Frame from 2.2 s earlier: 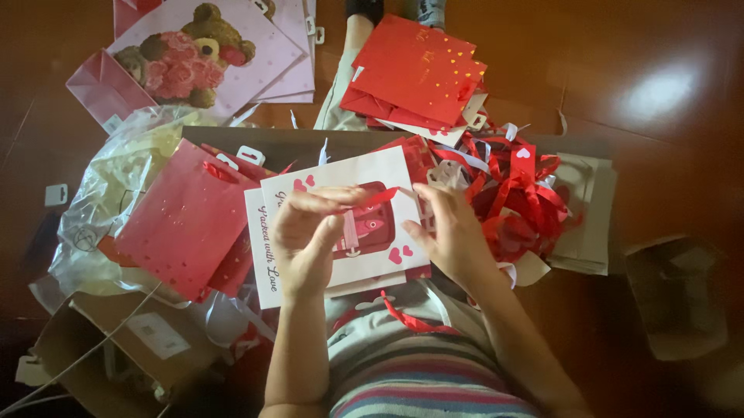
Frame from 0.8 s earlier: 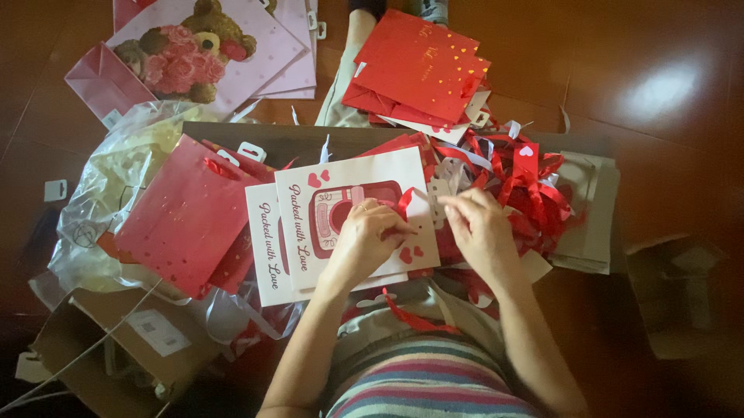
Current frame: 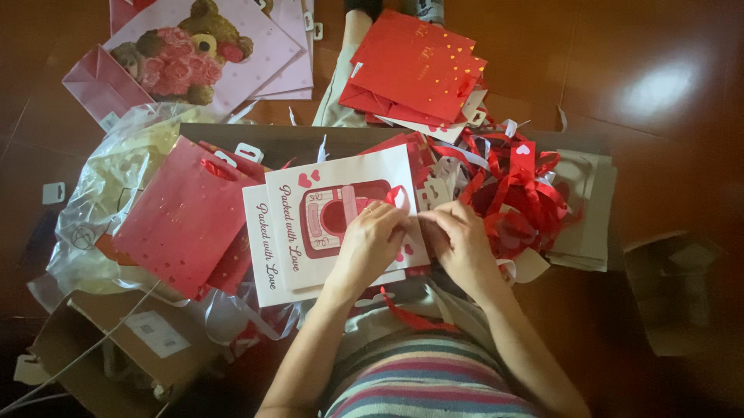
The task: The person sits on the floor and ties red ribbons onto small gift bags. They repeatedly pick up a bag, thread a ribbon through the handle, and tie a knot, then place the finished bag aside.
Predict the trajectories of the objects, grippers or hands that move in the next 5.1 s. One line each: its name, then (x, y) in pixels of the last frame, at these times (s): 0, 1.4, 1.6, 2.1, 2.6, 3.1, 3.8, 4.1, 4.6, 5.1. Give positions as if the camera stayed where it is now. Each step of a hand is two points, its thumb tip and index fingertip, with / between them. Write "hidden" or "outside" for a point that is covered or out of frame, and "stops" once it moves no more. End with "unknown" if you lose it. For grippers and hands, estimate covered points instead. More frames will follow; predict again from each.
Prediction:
white Packed with Love gift bag: (345, 217) (363, 212) (364, 212) (365, 209) (362, 212) (363, 212) (363, 212) (362, 212) (357, 210) (416, 86)
red ribbon: (394, 197) (404, 197) (406, 196) (418, 194) (408, 198) (410, 191) (447, 200) (418, 193) (414, 191) (490, 87)
left hand: (402, 229)/(404, 220) (372, 203)/(379, 190) (374, 202)/(376, 188) (417, 201)/(428, 195) (392, 185)/(399, 176) (390, 186)/(408, 175) (379, 196)/(400, 181) (383, 200)/(402, 184) (373, 199)/(392, 181) (377, 194)/(384, 181)
right hand: (430, 229)/(420, 216) (489, 196)/(481, 196) (508, 190)/(503, 186) (446, 209)/(447, 206) (446, 214)/(435, 204) (456, 205)/(465, 200) (493, 190)/(490, 189) (451, 204)/(454, 203) (437, 231)/(431, 226) (499, 137)/(489, 133)

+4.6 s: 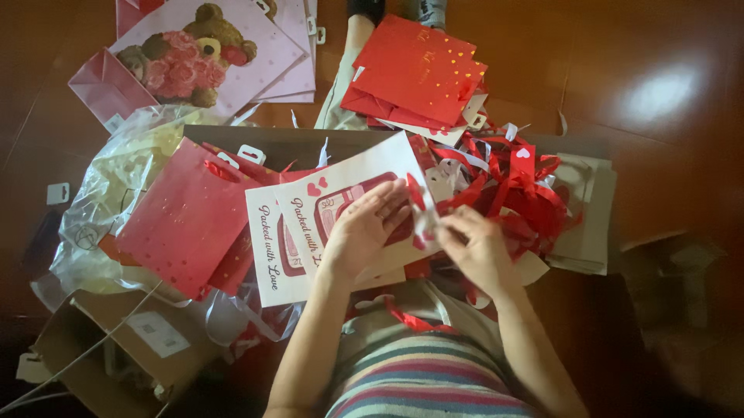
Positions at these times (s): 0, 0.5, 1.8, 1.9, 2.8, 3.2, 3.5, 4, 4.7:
white Packed with Love gift bag: (358, 210) (417, 88) (408, 72) stops
white Packed with Love gift bag: (277, 245) (277, 245) (310, 230) (319, 226) (368, 208) stops
red ribbon: (415, 192) (491, 89) (454, 76) stops
red ribbon: hidden hidden (457, 152) (457, 151) (459, 165) (458, 197) (432, 190) (411, 196) (406, 193)
left hand: (374, 199)/(393, 182) (378, 194)/(385, 182) (370, 217)/(369, 193) (370, 211)/(378, 183) (438, 211)/(443, 191) (433, 195)/(441, 178) (431, 204)/(432, 203) (403, 187)/(399, 170) (409, 198)/(406, 171)
right hand: (438, 231)/(432, 227) (499, 139)/(489, 135) (473, 178)/(474, 169) (469, 181)/(469, 170) (489, 178)/(490, 189) (474, 199)/(474, 219) (447, 219)/(436, 222) (418, 240)/(408, 239) (409, 243)/(419, 240)

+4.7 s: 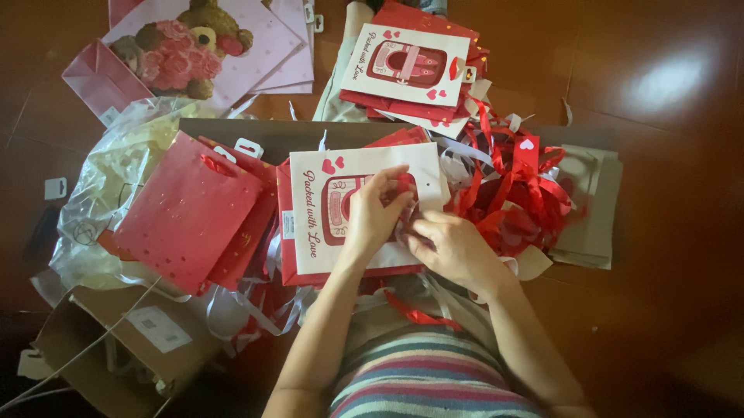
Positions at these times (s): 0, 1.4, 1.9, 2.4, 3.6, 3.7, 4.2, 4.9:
red ribbon: (406, 189) (421, 236) (420, 237) (417, 240) (422, 213) (418, 214) (408, 193) (394, 178)
left hand: (409, 195)/(405, 167) (420, 189)/(413, 189) (416, 189)/(415, 185) (425, 188)/(423, 182) (414, 203)/(434, 189) (406, 200)/(426, 185) (387, 184)/(392, 162) (439, 223)/(441, 200)
right hand: (409, 241)/(419, 237) (446, 191)/(439, 178) (432, 191)/(431, 178) (432, 195)/(431, 181) (425, 232)/(429, 210) (418, 241)/(417, 224) (444, 228)/(437, 219) (454, 222)/(448, 209)

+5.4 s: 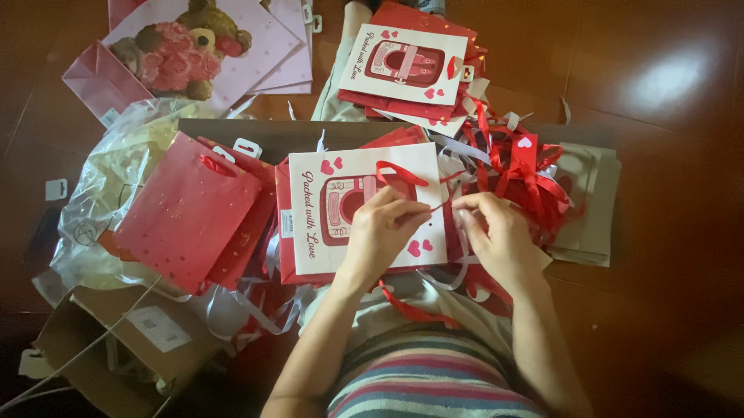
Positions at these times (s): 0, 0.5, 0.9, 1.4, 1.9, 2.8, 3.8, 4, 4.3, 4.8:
white Packed with Love gift bag: (366, 208) (366, 208) (365, 208) (363, 210) (368, 211) (369, 209) (363, 210) (359, 210) (355, 210) (417, 91)
red ribbon: (393, 173) (392, 176) (393, 179) (392, 180) (400, 179) (413, 197) (422, 204) (418, 202) (411, 202) (493, 94)
left hand: (427, 220)/(426, 206) (418, 229)/(417, 216) (414, 228)/(413, 221) (419, 231)/(414, 224) (419, 222)/(401, 190) (419, 212)/(411, 181) (414, 209)/(413, 195) (406, 206)/(407, 192) (399, 200)/(402, 190) (406, 212)/(409, 204)
right hand: (462, 214)/(459, 204) (452, 221)/(446, 205) (451, 219)/(441, 208) (439, 235)/(432, 215) (451, 233)/(446, 222) (452, 177)/(455, 173) (429, 220)/(441, 215) (419, 246)/(436, 236) (413, 255)/(425, 225) (489, 141)/(483, 144)

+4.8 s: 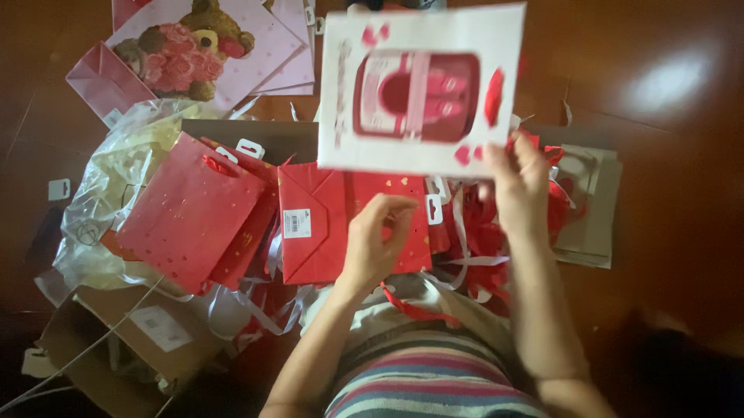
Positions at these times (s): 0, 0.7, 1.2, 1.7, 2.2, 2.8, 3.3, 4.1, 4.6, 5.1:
red gift bag with gold hearts: (349, 221) (351, 214) (355, 210) (357, 208) (356, 207) (355, 208) (356, 207) (359, 207) stops
red ribbon: (494, 96) (462, 95) stops
red ribbon: hidden hidden hidden hidden (472, 190) (423, 183) (426, 179) (415, 179) (399, 170) (382, 184)
left hand: (408, 213)/(411, 205) (416, 235)/(419, 194) (416, 219)/(413, 179) (413, 218)/(412, 187) (411, 220)/(411, 188) (405, 220)/(406, 182) (424, 219)/(405, 170) (412, 181)/(411, 179) (368, 162)/(370, 164) (328, 170)/(326, 178)
right hand: (490, 143)/(483, 145) (467, 182)/(468, 174) (453, 213)/(455, 197) (460, 204)/(460, 196) (465, 195)/(465, 184) (434, 189)/(432, 182) (437, 190)/(430, 177) (435, 189)/(428, 173) (429, 187)/(440, 185) (430, 187)/(438, 184)

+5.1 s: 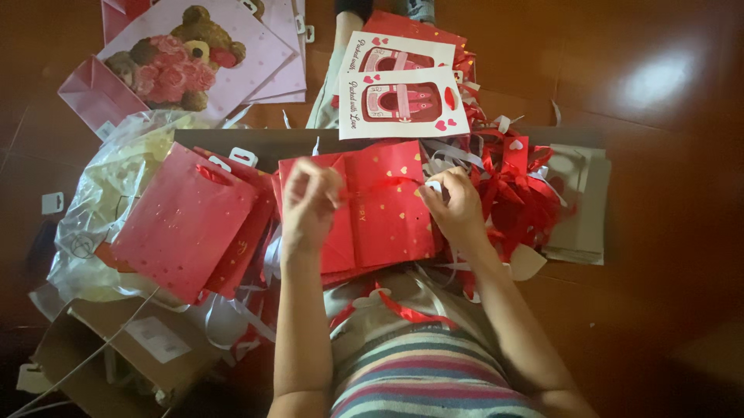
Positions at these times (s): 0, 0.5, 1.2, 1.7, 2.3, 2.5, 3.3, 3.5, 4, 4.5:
red ribbon: (374, 187) (393, 186) (420, 192) (427, 215) (397, 188) (386, 186) stops
left hand: (320, 175)/(319, 183) (396, 181)/(388, 167) (417, 222)/(431, 208) (429, 232)/(438, 214) (406, 211)/(404, 205) (404, 219)/(398, 212) (408, 228)/(403, 224) stops
right hand: (423, 189)/(431, 186) (422, 188)/(432, 182) (424, 188)/(435, 182) (423, 189)/(434, 184) (433, 189)/(434, 190) (442, 201)/(441, 199) (447, 229)/(441, 220) (449, 230)/(444, 222) (444, 230)/(433, 215) (439, 227)/(432, 218)

